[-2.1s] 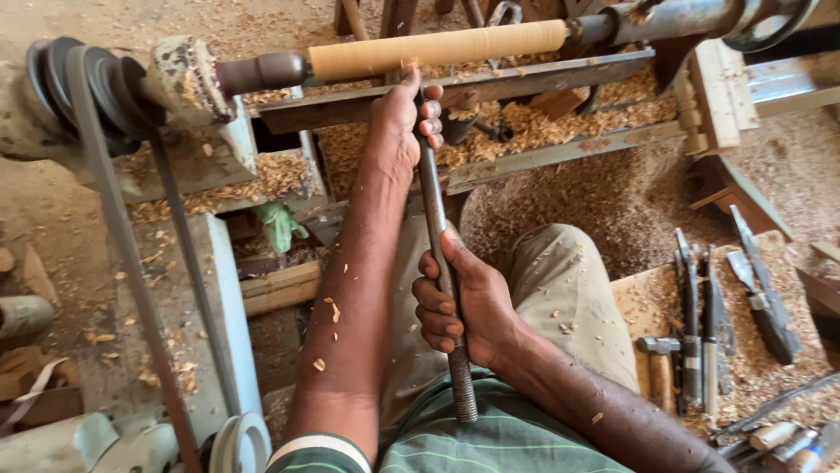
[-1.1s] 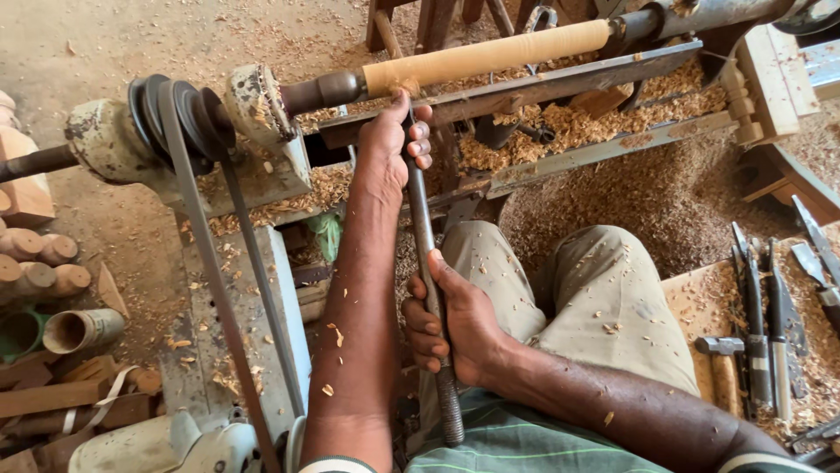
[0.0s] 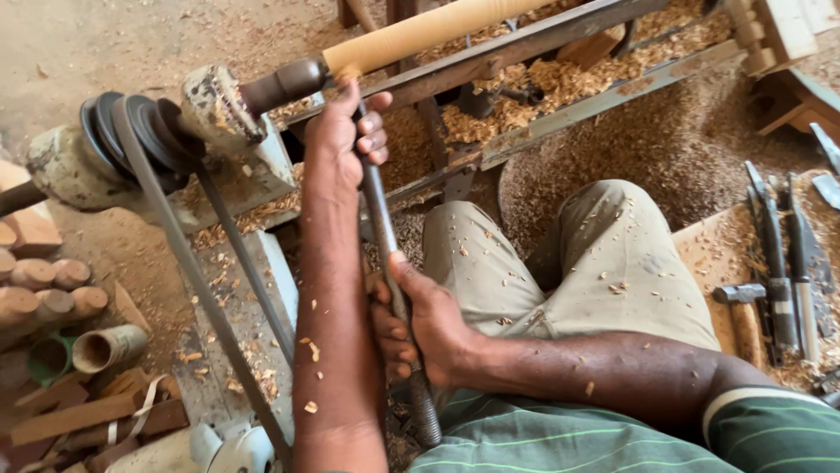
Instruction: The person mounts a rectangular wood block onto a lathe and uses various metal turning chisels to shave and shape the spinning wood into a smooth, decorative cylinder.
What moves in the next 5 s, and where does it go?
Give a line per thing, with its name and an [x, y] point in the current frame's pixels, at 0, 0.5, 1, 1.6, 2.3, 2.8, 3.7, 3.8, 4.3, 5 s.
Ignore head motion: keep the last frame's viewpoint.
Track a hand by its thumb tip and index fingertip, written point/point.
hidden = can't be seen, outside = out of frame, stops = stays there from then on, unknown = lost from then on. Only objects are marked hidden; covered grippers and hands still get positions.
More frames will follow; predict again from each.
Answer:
long metal turning gouge: [390, 260] [417, 253] [443, 240] [484, 223] [526, 210] [553, 201] [609, 176] [613, 175] [638, 161] [678, 296]
left hand: [350, 78]/[381, 102] [374, 72]/[402, 93] [392, 67]/[419, 86] [424, 52]/[454, 78] [458, 40]/[486, 65] [480, 32]/[505, 56] [528, 14]/[558, 41] [530, 12]/[558, 40] [558, 1]/[583, 34] [372, 12]/[344, 47]
right hand: [400, 252]/[386, 300] [426, 241]/[413, 288] [452, 233]/[439, 279] [492, 217]/[482, 263] [530, 201]/[521, 244] [556, 189]/[549, 232] [613, 170]/[607, 210] [619, 166]/[614, 206] [648, 156]/[642, 193] [669, 325]/[670, 343]

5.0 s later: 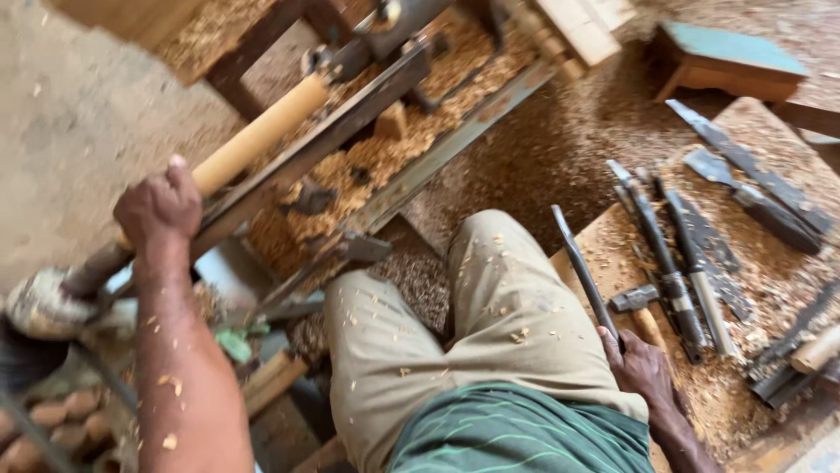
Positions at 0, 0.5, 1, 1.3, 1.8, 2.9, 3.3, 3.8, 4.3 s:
long metal turning gouge: [597, 302] [533, 229] stops
curved metal calipers: hidden hidden [363, 187] [352, 192] [404, 177] [316, 44] [241, 102] [192, 120] [125, 192]
left hand: [179, 155]/[179, 184] [184, 165]/[189, 182] [384, 241]/[354, 214] [366, 218]/[353, 200] [395, 214]/[379, 199] [347, 87]/[350, 90] [281, 138]/[280, 133] [239, 167]/[232, 162] [166, 225]/[167, 225]
right hand: [602, 332]/[614, 346] [420, 204]/[429, 204] [373, 185]/[381, 187] [358, 181]/[376, 164] [431, 168]/[430, 167] [275, 11]/outside [188, 60]/[172, 52] [134, 89]/[114, 76] [76, 160]/[72, 156]

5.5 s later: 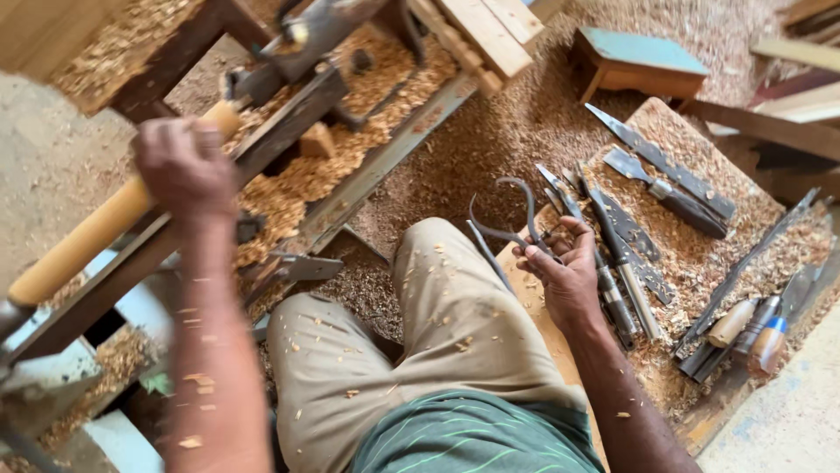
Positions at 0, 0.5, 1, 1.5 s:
curved metal calipers: [514, 221] [584, 171] [515, 120] [510, 118]
decorative turned wooden spindle: [453, 45] [462, 44] [460, 68] [464, 74]
left hand: [203, 119]/[208, 149] [498, 77]/[503, 86] [466, 85]/[475, 93] [467, 93]/[477, 100]
right hand: [533, 250]/[559, 221] [599, 183]/[620, 164] [530, 135]/[544, 120] [518, 131]/[536, 115]

